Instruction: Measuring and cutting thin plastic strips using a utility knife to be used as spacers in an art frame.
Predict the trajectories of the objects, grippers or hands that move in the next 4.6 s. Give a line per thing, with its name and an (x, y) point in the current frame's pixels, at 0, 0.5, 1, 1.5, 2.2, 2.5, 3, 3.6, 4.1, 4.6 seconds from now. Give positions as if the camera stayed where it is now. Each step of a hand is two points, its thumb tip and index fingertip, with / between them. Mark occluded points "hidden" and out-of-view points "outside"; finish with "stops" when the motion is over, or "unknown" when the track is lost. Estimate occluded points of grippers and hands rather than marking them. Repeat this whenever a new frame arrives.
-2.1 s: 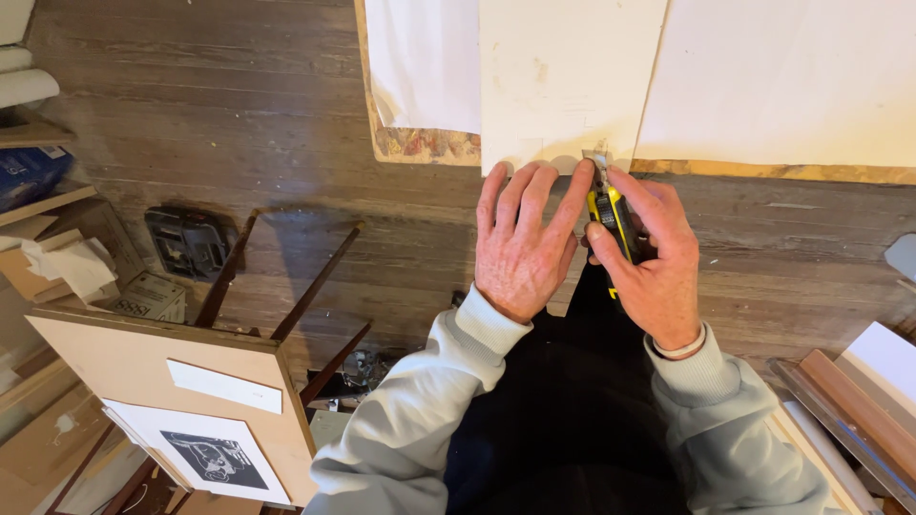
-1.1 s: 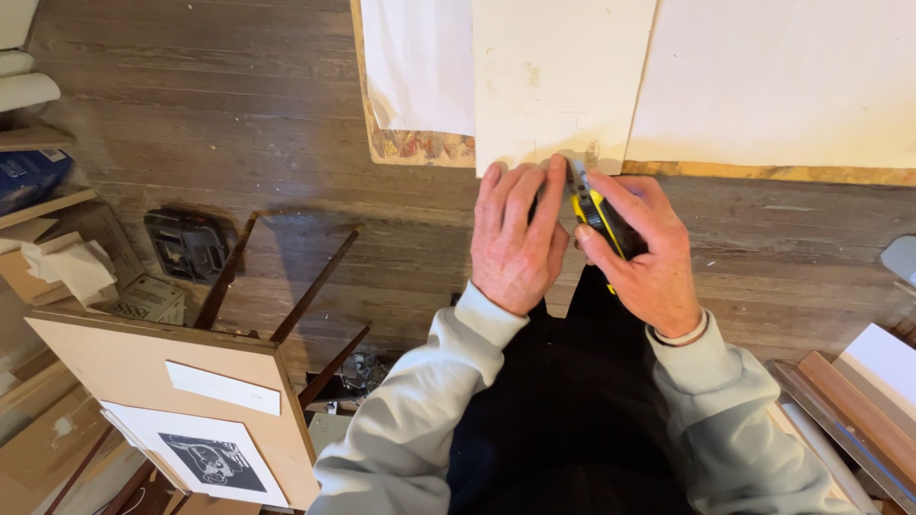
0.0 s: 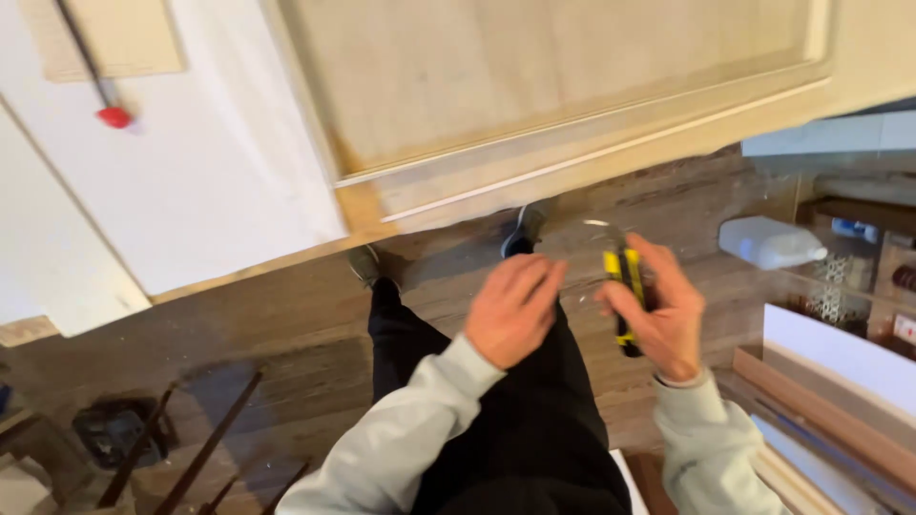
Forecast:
yellow and black utility knife: (624, 289) (813, 174) (826, 140) (830, 134) (828, 134) (831, 132) (869, 141) (695, 244) (204, 349) (144, 334)
small white piece of tape: (595, 223) (772, 113) (776, 91) (776, 88) hidden hidden hidden hidden hidden (116, 294)
left hand: (543, 298)/(562, 257) (744, 182)/(759, 120) (757, 152)/(774, 92) (761, 159)/(775, 91) (763, 163)/(777, 85) (758, 161)/(777, 85) (757, 138)/(793, 77) (628, 264)/(646, 222) (187, 362)/(144, 337) (138, 347)/(100, 305)
right hand: (612, 283)/(629, 235) (797, 172)/(814, 123) (806, 146)/(820, 98) (807, 145)/(823, 91) (807, 143)/(822, 90) (807, 142)/(824, 87) (848, 142)/(869, 96) (675, 245)/(692, 198) (201, 355)/(183, 314) (136, 338)/(129, 297)

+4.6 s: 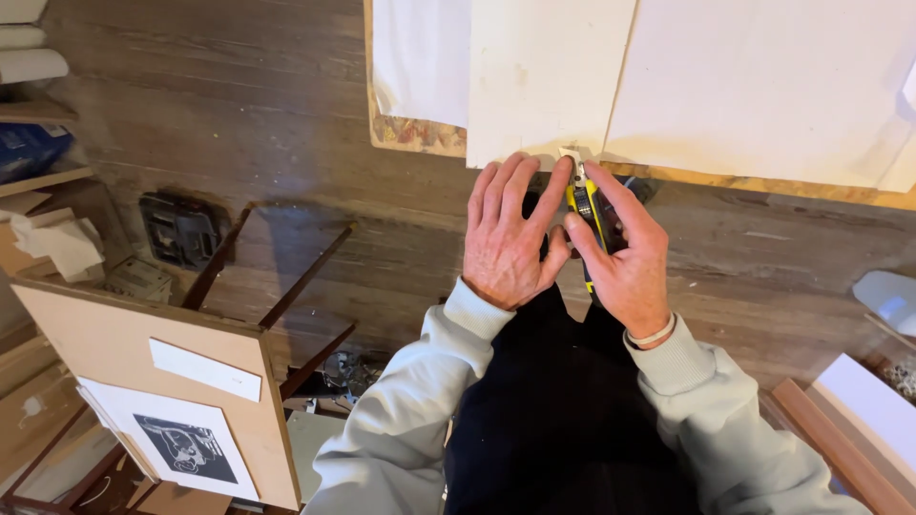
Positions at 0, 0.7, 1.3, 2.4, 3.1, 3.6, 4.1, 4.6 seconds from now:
yellow and black utility knife: (590, 219) (590, 214) (591, 211) (733, 269) outside outside stops
small white piece of tape: (570, 152) hidden hidden (695, 200) outside outside hidden hidden
left hand: (558, 229)/(563, 162) (562, 227)/(561, 160) (560, 221)/(550, 153) (621, 263)/(662, 237) outside outside outside outside
right hand: (569, 219)/(590, 164) (570, 218)/(587, 162) (572, 218)/(586, 164) (710, 278)/(735, 221) outside outside outside outside

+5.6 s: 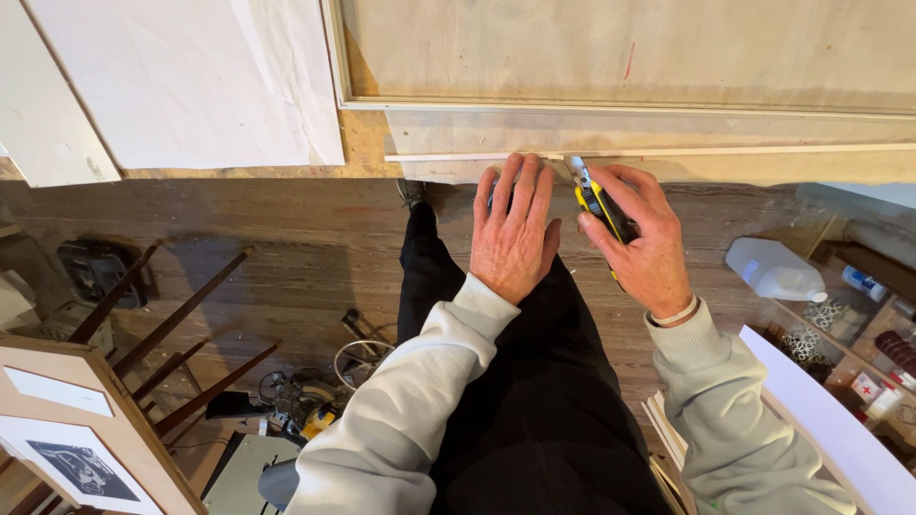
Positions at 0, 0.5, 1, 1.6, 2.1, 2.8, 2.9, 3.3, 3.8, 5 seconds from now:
yellow and black utility knife: (601, 213) (600, 211) (601, 212) (602, 212) (604, 212) (607, 267) (546, 269) (170, 266) (102, 222) (117, 215)
small white piece of tape: hidden hidden hidden hidden hidden hidden (523, 216) (135, 229) (78, 180) hidden
left hand: (548, 226)/(545, 167) (548, 226)/(544, 163) (550, 223)/(549, 158) (550, 222)/(549, 155) (548, 211)/(557, 154) (525, 240)/(532, 178) (482, 254)/(492, 202) (147, 274)/(96, 248) (99, 234)/(55, 191) (105, 222)/(63, 173)
right hand: (582, 218)/(593, 170) (582, 215)/(595, 168) (582, 216)/(595, 168) (582, 216)/(595, 168) (584, 215)/(597, 168) (597, 266)/(616, 222) (535, 272)/(549, 227) (170, 273)/(147, 227) (102, 229)/(88, 185) (109, 217)/(110, 171)

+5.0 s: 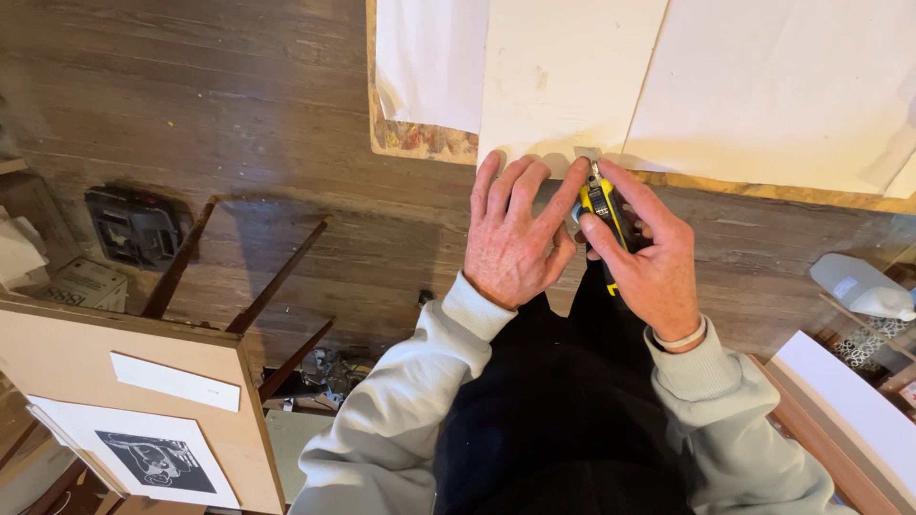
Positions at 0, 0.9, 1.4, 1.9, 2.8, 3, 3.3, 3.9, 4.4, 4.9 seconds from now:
yellow and black utility knife: (605, 220) (608, 225) outside outside outside outside outside outside outside outside
small white piece of tape: hidden (551, 160) (898, 243) outside outside outside outside hidden hidden hidden
left hand: (560, 224)/(581, 163) (546, 218)/(557, 170) (818, 322)/(886, 302) outside outside outside outside outside outside outside
right hand: (585, 221)/(602, 162) (586, 232)/(599, 175) (906, 322)/outside outside outside outside outside outside outside outside

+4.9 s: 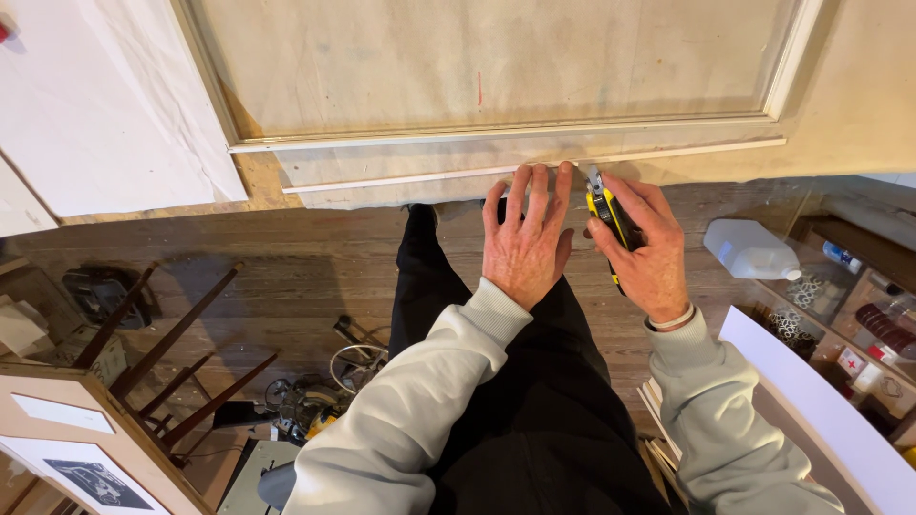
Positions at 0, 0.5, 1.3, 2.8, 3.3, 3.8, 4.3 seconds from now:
yellow and black utility knife: (610, 223) (613, 221) outside outside outside hidden hidden
short white plastic strip offcut: hidden hidden outside (767, 179) (596, 169) (598, 170) (631, 178)
left hand: (564, 234)/(564, 167) (555, 217)/(569, 163) (568, 237)/(554, 171) (531, 240)/(526, 172) (522, 242)/(523, 174) (509, 230)/(522, 176) (509, 241)/(519, 178)
right hand: (591, 223)/(604, 176) (592, 222)/(606, 174) outside (757, 155)/(750, 150) (565, 161)/(570, 163) (565, 161)/(567, 162) (599, 166)/(599, 166)

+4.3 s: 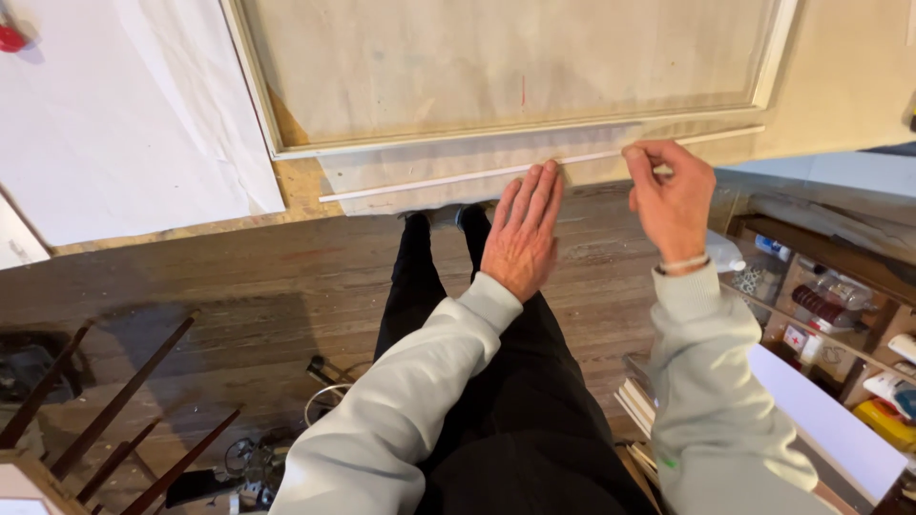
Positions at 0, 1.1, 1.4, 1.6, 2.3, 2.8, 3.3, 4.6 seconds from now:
long thin white plastic strip: (550, 163) (550, 163) (550, 163) (550, 163) (550, 163) (550, 163) (550, 163) (530, 219)
left hand: (544, 235)/(556, 173) (465, 244)/(456, 187) (458, 237)/(454, 186) (458, 236)/(454, 186) (456, 236)/(454, 186) (486, 253)/(483, 206) (488, 247)/(482, 201) (378, 374)/(350, 354)
right hand: (630, 156)/(627, 157) (478, 178)/(482, 178) (494, 172)/(500, 172) (495, 170)/(499, 169) (501, 172)/(507, 172) (377, 192)/(387, 192) (365, 189)/(376, 186) (476, 276)/(459, 252)

